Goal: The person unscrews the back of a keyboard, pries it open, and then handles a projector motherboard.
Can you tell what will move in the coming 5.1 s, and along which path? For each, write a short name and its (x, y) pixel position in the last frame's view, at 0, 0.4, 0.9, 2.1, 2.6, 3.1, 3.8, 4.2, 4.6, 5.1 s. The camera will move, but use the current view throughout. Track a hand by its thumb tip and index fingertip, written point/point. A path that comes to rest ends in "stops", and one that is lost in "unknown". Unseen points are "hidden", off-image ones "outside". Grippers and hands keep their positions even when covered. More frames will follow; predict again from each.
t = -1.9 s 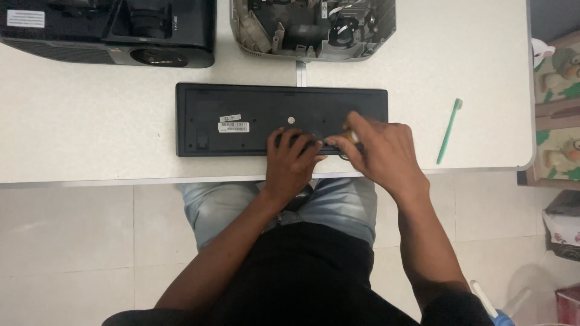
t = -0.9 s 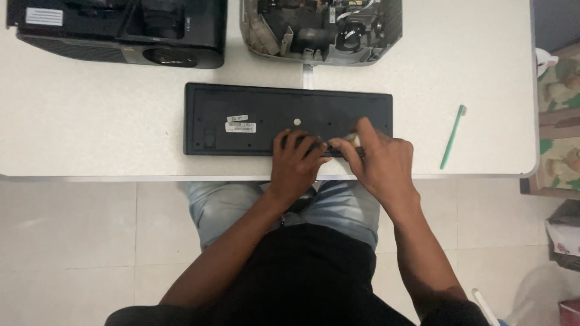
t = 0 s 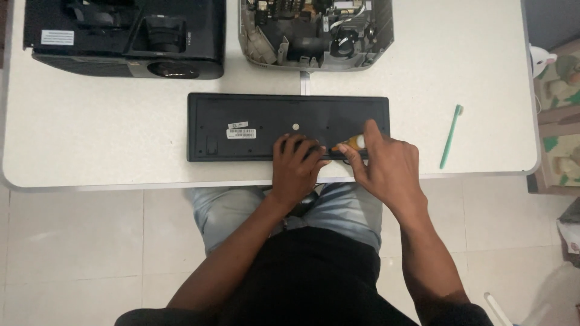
black wired keyboard: (288, 128) (289, 128) (291, 130) (295, 137) (302, 136) (291, 125) (307, 142) (288, 238) (277, 187) (351, 257)
yellow screwdriver with white cap: (352, 144) (351, 144) (402, 173) (383, 196) (404, 200) (395, 200) (361, 209) (392, 198) (447, 235) outside
left hand: (330, 159)/(323, 150) (331, 160)/(323, 152) (323, 167)/(322, 148) (287, 169)/(286, 133) (284, 155)/(288, 139) (278, 133)/(272, 112) (242, 133)/(249, 119) (266, 195)/(275, 184) (304, 180)/(289, 160) (261, 198)/(277, 181)
right hand: (341, 148)/(366, 145) (337, 149)/(360, 146) (419, 162)/(419, 161) (361, 184)/(359, 187) (378, 182)/(376, 176) (373, 182)/(372, 167) (335, 196)/(336, 203) (364, 201)/(374, 208) (415, 223)/(413, 214) (350, 211)/(339, 215)

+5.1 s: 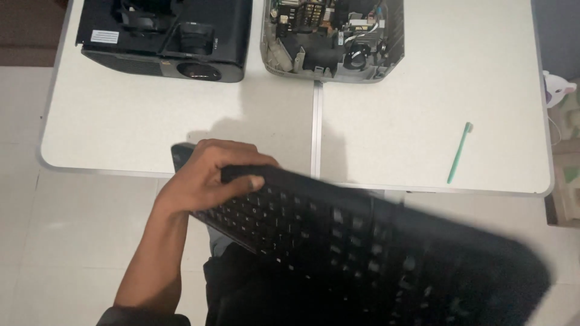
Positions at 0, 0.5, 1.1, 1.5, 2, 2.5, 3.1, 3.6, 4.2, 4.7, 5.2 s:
black wired keyboard: (344, 245) (263, 186) (316, 204) (265, 215) (287, 188) (289, 248) (229, 202) (284, 161) (301, 156) (301, 156) (294, 164)
yellow screwdriver with white cap: (579, 325) (408, 198) (402, 200) (399, 202) (389, 254) (373, 222) (435, 185) (379, 165) (367, 166) (375, 162) (366, 160)
left hand: (265, 182)/(281, 168) (276, 184)/(264, 167) (227, 159)/(239, 155) (281, 215)/(268, 199) (248, 177)/(239, 165) (232, 210)/(237, 198) (243, 191)/(239, 173) (255, 154)/(252, 147) (275, 157)/(270, 158) (277, 156)/(270, 157) (277, 150)/(271, 153)
right hand: (350, 210)/(340, 214) (380, 188)/(385, 191) (343, 225)/(347, 237) (361, 201)/(391, 209) (356, 241)/(341, 231) (347, 229)/(354, 239) (388, 178)/(392, 178) (351, 142)/(354, 138) (350, 143)/(359, 137) (351, 147)/(363, 136) (351, 142)/(352, 137)

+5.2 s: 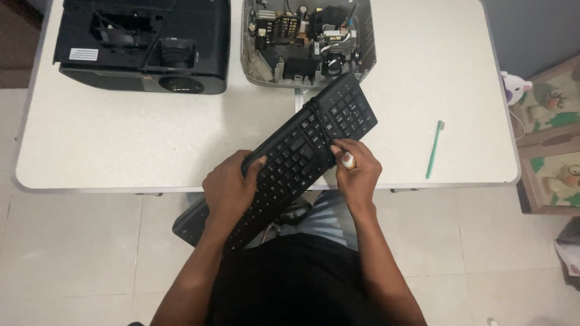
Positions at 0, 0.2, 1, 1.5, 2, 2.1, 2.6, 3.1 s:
black wired keyboard: (279, 169) (277, 168) (277, 173) (280, 172) (276, 172) (276, 174) (296, 168) (369, 148)
yellow screwdriver with white cap: (348, 161) (347, 163) (342, 166) (338, 165) (348, 166) (351, 168) (358, 207) (364, 214)
left hand: (262, 157)/(257, 161) (260, 157)/(254, 160) (263, 161)/(255, 165) (264, 160)/(257, 164) (260, 159)/(254, 165) (256, 159)/(252, 162) (268, 155)/(268, 154) (324, 152)/(324, 139)
right hand: (333, 145)/(333, 141) (332, 152)/(331, 146) (333, 161)/(334, 150) (338, 162)/(341, 152) (337, 159)/(332, 155) (335, 163)/(333, 152) (350, 185)/(351, 181) (351, 198)/(358, 188)

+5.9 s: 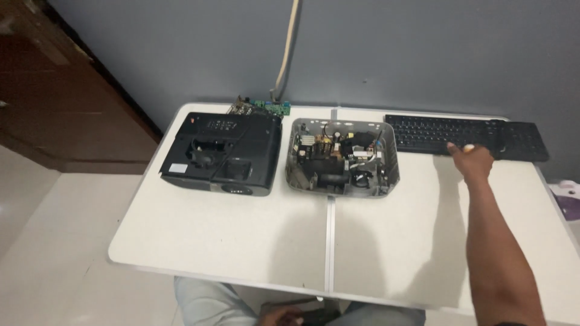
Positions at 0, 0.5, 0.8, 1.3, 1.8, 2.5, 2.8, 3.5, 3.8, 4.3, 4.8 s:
yellow screwdriver with white cap: (469, 149) (387, 258) (360, 267) (357, 265) (355, 266) (351, 255) (362, 259) (362, 256) (360, 249) stops
left hand: (302, 320)/(301, 313) outside outside/(278, 313) outside outside (269, 294)/(263, 276) (254, 107)/(243, 110) (257, 109)/(236, 102) (261, 107)/(246, 98) (259, 105)/(252, 95) (258, 92)/(248, 87)
right hand: (448, 144)/(462, 158) (358, 253)/(355, 241) (330, 264)/(324, 250) (334, 265)/(336, 245) (331, 267)/(334, 252) (323, 262)/(322, 246) (331, 264)/(331, 248) (328, 263)/(331, 248) (327, 253)/(331, 241) (330, 260)/(332, 244) (333, 254)/(333, 242)

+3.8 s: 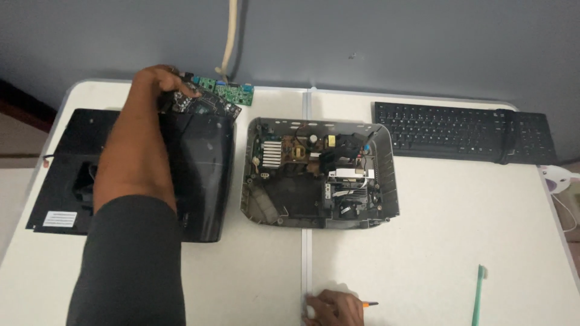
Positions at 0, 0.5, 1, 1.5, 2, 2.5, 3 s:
green and black projector motherboard: (208, 97) (207, 98) (201, 93) (190, 87) (174, 82) (171, 79) (162, 79)
left hand: (200, 98)/(178, 79) (197, 95)/(185, 77) (192, 78)/(177, 66) (178, 70)/(160, 44) (156, 61)/(147, 42) (153, 60)/(144, 41) (145, 57)/(137, 36)
right hand: (304, 310)/(308, 298) (307, 315)/(309, 297) (311, 314)/(311, 299) (311, 314)/(313, 298) (309, 313)/(312, 294) (312, 300)/(310, 296) (300, 262)/(300, 236)

